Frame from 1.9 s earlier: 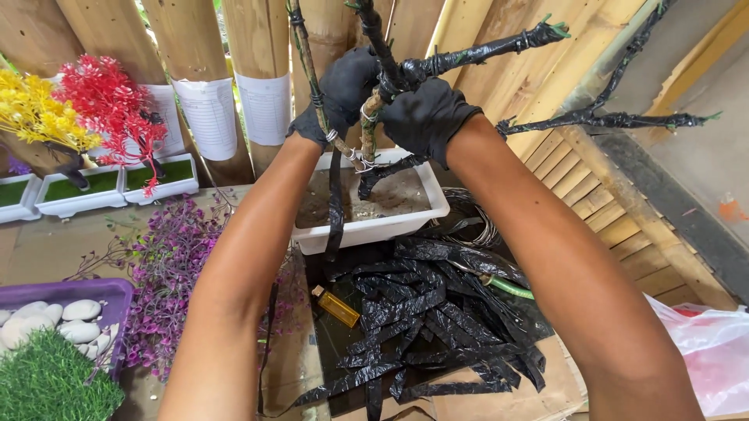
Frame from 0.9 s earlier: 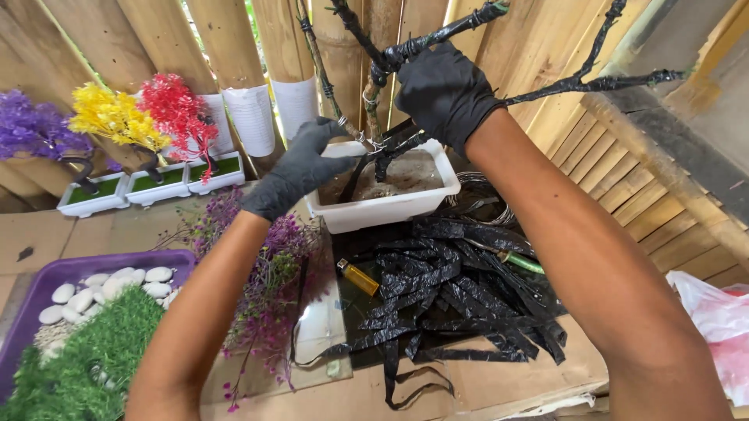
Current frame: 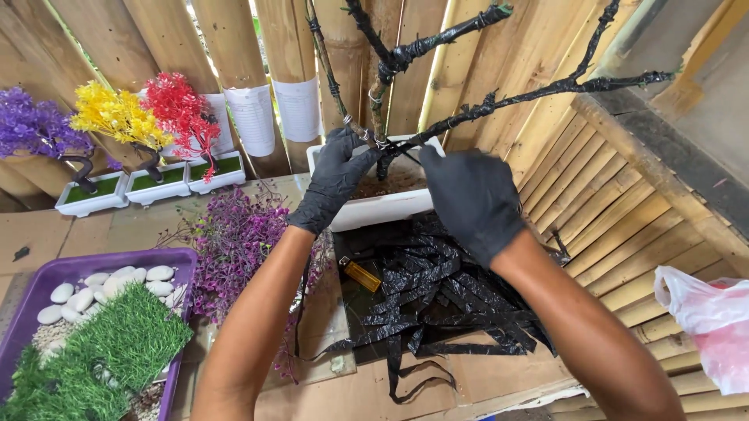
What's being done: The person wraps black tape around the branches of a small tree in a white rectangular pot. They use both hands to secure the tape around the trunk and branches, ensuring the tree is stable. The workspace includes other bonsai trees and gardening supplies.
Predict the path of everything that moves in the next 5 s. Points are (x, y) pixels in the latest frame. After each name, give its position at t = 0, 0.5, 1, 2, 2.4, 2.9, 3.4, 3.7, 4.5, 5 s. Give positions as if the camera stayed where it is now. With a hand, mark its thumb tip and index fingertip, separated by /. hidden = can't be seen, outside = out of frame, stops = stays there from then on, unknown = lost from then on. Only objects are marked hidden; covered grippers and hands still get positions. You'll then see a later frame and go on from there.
black plastic tape strip: (410, 157) (404, 212) (396, 169) (406, 150) (407, 148) (411, 151) (400, 156) (392, 163) (374, 164) (368, 169)
left hand: (382, 149)/(380, 134) (385, 148)/(382, 133) (380, 151)/(379, 139) (382, 151)/(380, 136) (380, 150)/(376, 134) (386, 150)/(380, 140) (384, 150)/(379, 142) (382, 150)/(378, 139) (369, 153)/(365, 151) (377, 160)/(367, 162)
right hand: (420, 196)/(433, 182) (440, 314)/(451, 259) (385, 169)/(410, 147) (412, 149)/(419, 148) (413, 145)/(420, 142) (414, 150)/(420, 152) (399, 164)/(407, 153) (382, 173)/(392, 162) (366, 180)/(367, 173) (350, 194)/(362, 184)

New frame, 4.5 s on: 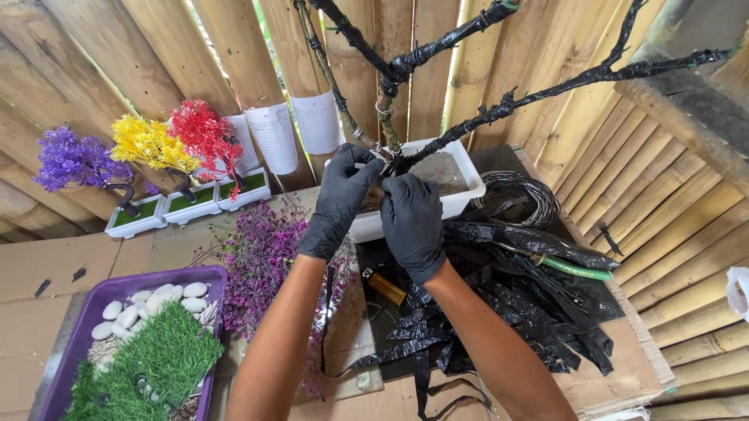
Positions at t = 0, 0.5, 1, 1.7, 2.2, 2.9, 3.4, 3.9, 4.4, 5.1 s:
black plastic tape strip: (387, 173) (383, 178) (371, 179) (374, 189) (361, 206) (349, 202) (340, 200) (335, 192) (350, 213) (364, 192)
left hand: (383, 162)/(379, 160) (391, 168)/(381, 170) (376, 180)/(371, 176) (378, 187)/(374, 185) (365, 189)/(363, 184) (355, 180)/(353, 176) (348, 162)/(342, 161) (346, 148)/(338, 147) (361, 122)/(355, 111) (385, 113)/(388, 88)
right hand: (380, 190)/(381, 183) (365, 205)/(377, 194) (355, 240)/(352, 224) (335, 268)/(345, 250) (340, 295)/(354, 280) (347, 286)/(367, 275) (353, 281)/(359, 251) (361, 276)/(366, 240) (371, 252)/(377, 216) (417, 151)/(410, 111)

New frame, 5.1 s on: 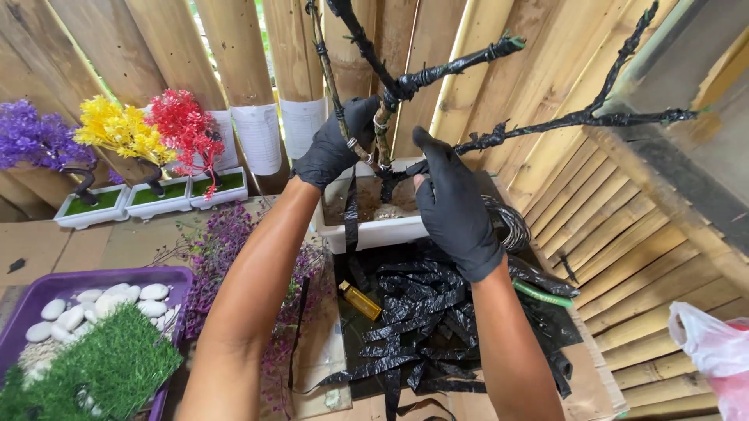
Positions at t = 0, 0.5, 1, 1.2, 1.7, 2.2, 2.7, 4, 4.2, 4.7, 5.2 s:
black plastic tape strip: (351, 205) (375, 218) (384, 216) (386, 216) (384, 216) (385, 219) (382, 206) (364, 189) (360, 183) (308, 255) (365, 132)
left hand: (379, 129)/(385, 105) (409, 105)/(406, 107) (423, 93)/(425, 100) (396, 97)/(417, 85) (377, 180)/(371, 154) (396, 170)/(389, 150) (384, 174)/(378, 157) (362, 192)/(357, 189) (353, 187)/(347, 187) (353, 153)/(348, 149) (384, 127)/(387, 121)
right hand: (413, 171)/(410, 131) (393, 145)/(383, 130) (410, 145)/(402, 143) (416, 152)/(401, 139) (410, 162)/(419, 142) (398, 179)/(415, 160) (383, 189)/(392, 192) (345, 306)/(353, 283) (373, 292)/(378, 276) (403, 251)/(406, 237) (405, 158)/(392, 122)

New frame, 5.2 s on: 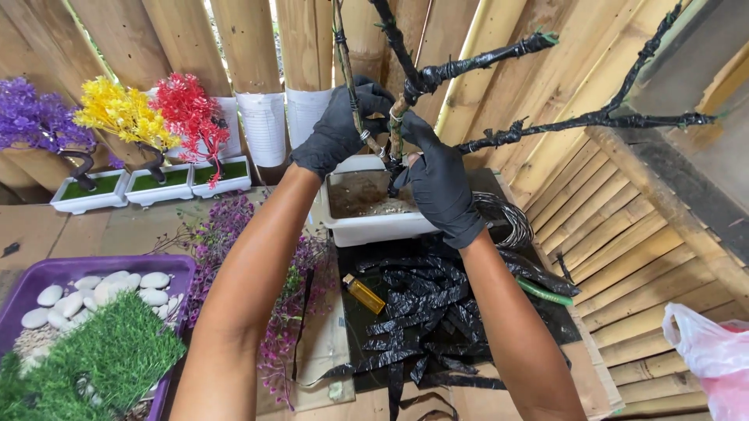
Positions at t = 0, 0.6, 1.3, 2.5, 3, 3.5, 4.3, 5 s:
black plastic tape strip: (374, 125) (405, 134) (409, 164) (393, 168) (391, 178) (417, 165) (391, 175) (375, 178)
left hand: (394, 121)/(397, 115) (403, 91)/(409, 95) (356, 130)/(366, 102) (397, 171)/(381, 160) (399, 186)/(384, 177) (398, 196)/(383, 194) (379, 177)/(377, 180) (366, 171)/(373, 188)
right hand: (416, 153)/(404, 116) (419, 144)/(399, 122) (433, 158)/(427, 144) (400, 163)/(405, 166) (396, 180)/(399, 181) (383, 203)/(394, 195) (398, 170)/(409, 160) (396, 180)/(393, 162)

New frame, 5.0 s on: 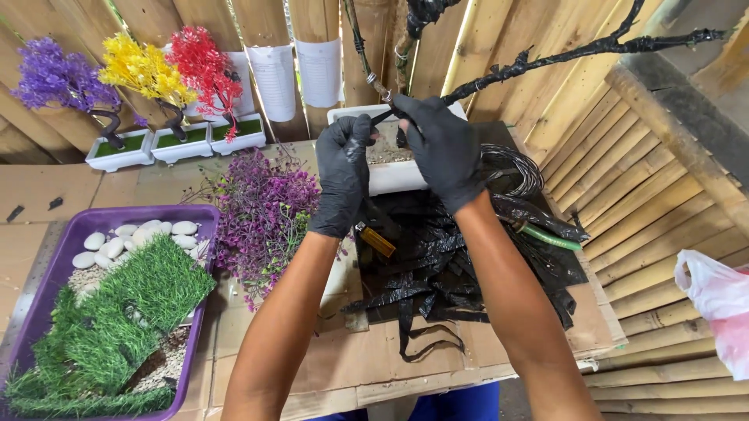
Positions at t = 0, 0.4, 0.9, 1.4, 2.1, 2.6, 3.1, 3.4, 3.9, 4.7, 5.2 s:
black plastic tape strip: (379, 118) (371, 122) (370, 119) (342, 133) (366, 120) (367, 125) (369, 121) (367, 114) (366, 104) (380, 56) (379, 42)
left hand: (370, 112)/(378, 130) (353, 121)/(368, 142) (347, 118)/(363, 139) (142, 165)/(179, 140) (360, 156)/(352, 116) (344, 138)/(341, 139) (348, 126)/(345, 137) (345, 116)/(342, 128) (346, 104)/(341, 114) outside/(345, 4) outside
right hand: (399, 119)/(396, 101) (388, 114)/(385, 108) (387, 110)/(396, 112) (388, 104)/(394, 103) (399, 102)/(391, 105) (399, 110)/(393, 96) (388, 109)/(392, 107) (389, 97)/(391, 95) (395, 90)/(410, 72) (398, 91)/(409, 64) (397, 81)/(430, 66)

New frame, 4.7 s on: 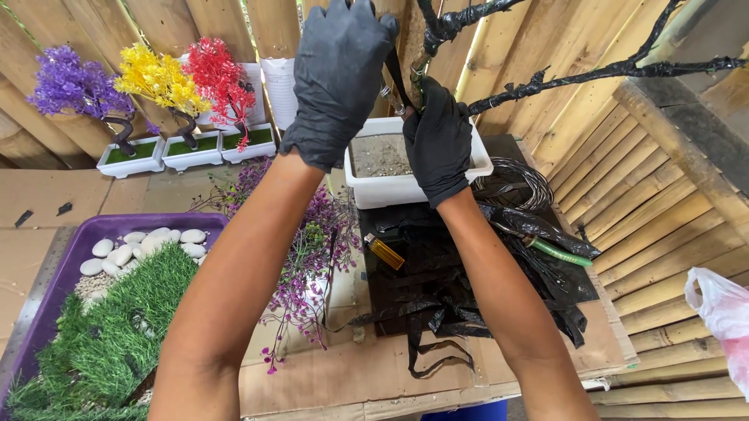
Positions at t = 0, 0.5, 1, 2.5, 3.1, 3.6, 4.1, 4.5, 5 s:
black plastic tape strip: (396, 72) (394, 58) (362, 59) (375, 65) (379, 71) (376, 90) (361, 84) (322, 97) (370, 93)
left hand: (392, 16)/(364, 21) outside (316, 96)/(323, 97) (395, 88)/(398, 85) (367, 81)/(362, 79) (367, 87)/(372, 83) (358, 93)/(361, 64) (244, 73)/(228, 78) (377, 101)/(379, 90)
right hand: (411, 106)/(424, 80) (411, 97)/(444, 82) (407, 104)/(428, 81) stops

